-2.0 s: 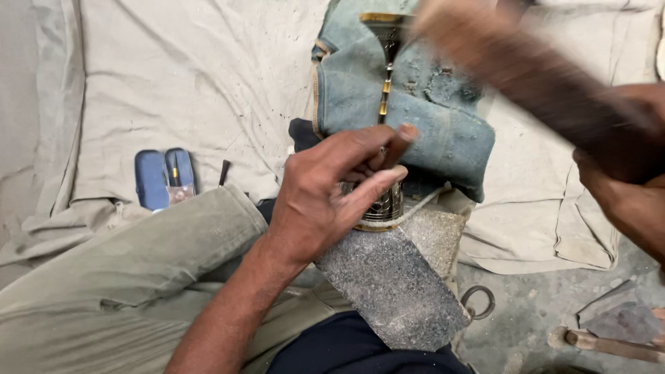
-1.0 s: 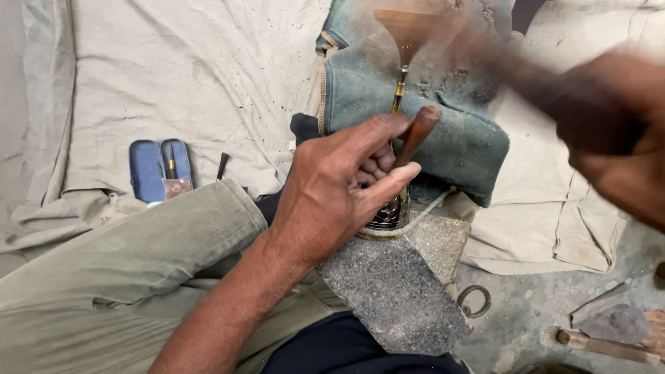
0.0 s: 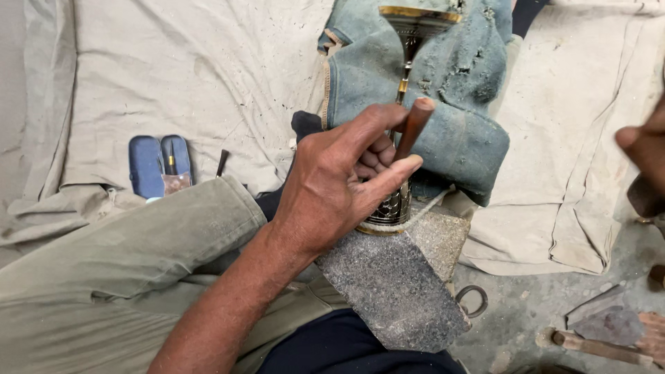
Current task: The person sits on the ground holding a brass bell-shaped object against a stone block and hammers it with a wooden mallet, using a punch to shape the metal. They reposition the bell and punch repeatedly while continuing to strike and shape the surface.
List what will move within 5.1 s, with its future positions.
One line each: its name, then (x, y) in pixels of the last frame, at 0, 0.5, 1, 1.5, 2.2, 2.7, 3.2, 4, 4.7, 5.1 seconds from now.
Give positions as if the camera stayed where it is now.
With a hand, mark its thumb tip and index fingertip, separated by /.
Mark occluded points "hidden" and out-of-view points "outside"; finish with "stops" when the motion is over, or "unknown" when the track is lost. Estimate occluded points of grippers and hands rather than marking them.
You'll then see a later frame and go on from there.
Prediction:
wooden mallet: (648, 192) (542, 103) (618, 213) (596, 215) (517, 233) (494, 250) (504, 257) (529, 266) (473, 257) (476, 258)
wooden-handled punch: (412, 130) (410, 134) (386, 132) (421, 183) (431, 212) (422, 195) (435, 216) stops
brass bell-shaped goblet: (399, 102) (397, 101) (398, 113) (381, 129) (368, 131) (366, 120) (368, 127) stops
left hand: (414, 170)/(411, 123) (409, 169)/(407, 118) (393, 169)/(388, 114) (413, 214)/(428, 162) (405, 228)/(444, 189) (408, 228)/(436, 194) (409, 234)/(450, 203) (413, 234)/(447, 202) (419, 231)/(439, 205) (423, 233)/(432, 206)
right hand: (606, 137)/(613, 149) (614, 132)/(625, 106) (589, 166)/(611, 142) (515, 276)/(558, 188) (463, 275)/(480, 264) (458, 295)/(466, 266) (462, 292)/(479, 279) (460, 281)/(477, 272) (449, 292)/(466, 275) (451, 290)/(471, 267)

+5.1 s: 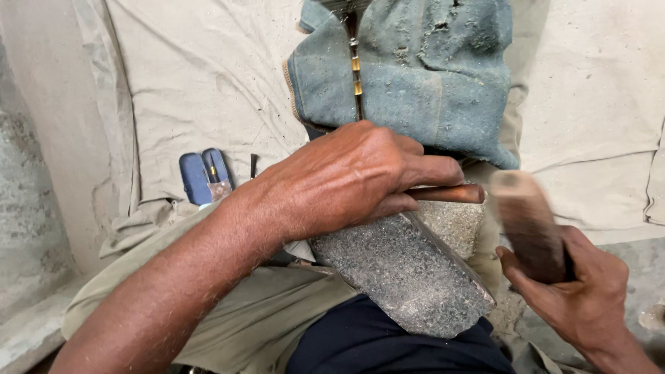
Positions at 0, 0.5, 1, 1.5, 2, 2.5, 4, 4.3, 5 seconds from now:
wooden mallet: (530, 229) (593, 239) (604, 268) (572, 200) (616, 159) (541, 134) (631, 116) (536, 130) (536, 147)
wooden-handled punch: (443, 193) (449, 192) (446, 189) (406, 152) (416, 155) (419, 156) (422, 151) (428, 152) (431, 153)
left hand: (434, 209)/(441, 179) (426, 207)/(449, 177) (420, 206)/(452, 173) (409, 192)/(424, 133) (408, 187)/(414, 142) (408, 185)/(421, 138) (409, 184)/(420, 137) (409, 183)/(419, 137) (415, 180)/(436, 130)
right hand: (502, 267)/(524, 240) (506, 256)/(529, 242) (533, 237)/(550, 245) (526, 220)/(535, 195) (535, 199)/(557, 175) (569, 190)/(573, 153) (548, 160)/(569, 129) (553, 183)/(554, 156) (571, 191)/(562, 159)

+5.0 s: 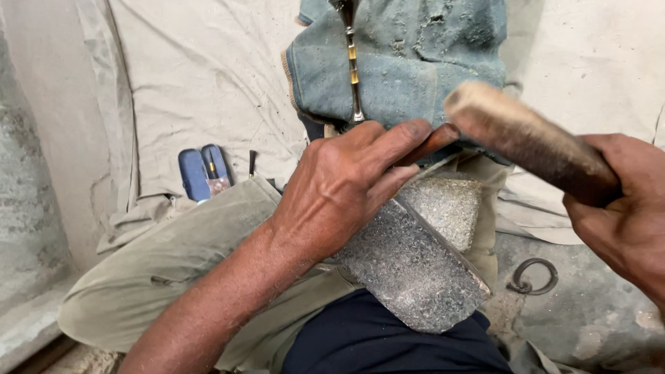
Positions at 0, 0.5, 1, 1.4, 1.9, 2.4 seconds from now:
wooden mallet: (532, 143) (554, 144) (637, 163) (547, 165) (608, 218) (440, 141)
wooden-handled punch: (428, 145) (408, 149) (431, 154) (433, 151) (442, 166) (330, 182)
left hand: (413, 173)/(433, 122) (405, 172)/(412, 129) (410, 184)/(428, 143) (418, 192)/(457, 139) (416, 192)/(443, 151) (337, 199)/(343, 164)
right hand: (566, 187)/(557, 155) (552, 191)/(571, 156) (565, 180)/(588, 164) (521, 210)/(538, 195) (550, 203)/(575, 187) (459, 210)/(456, 171)

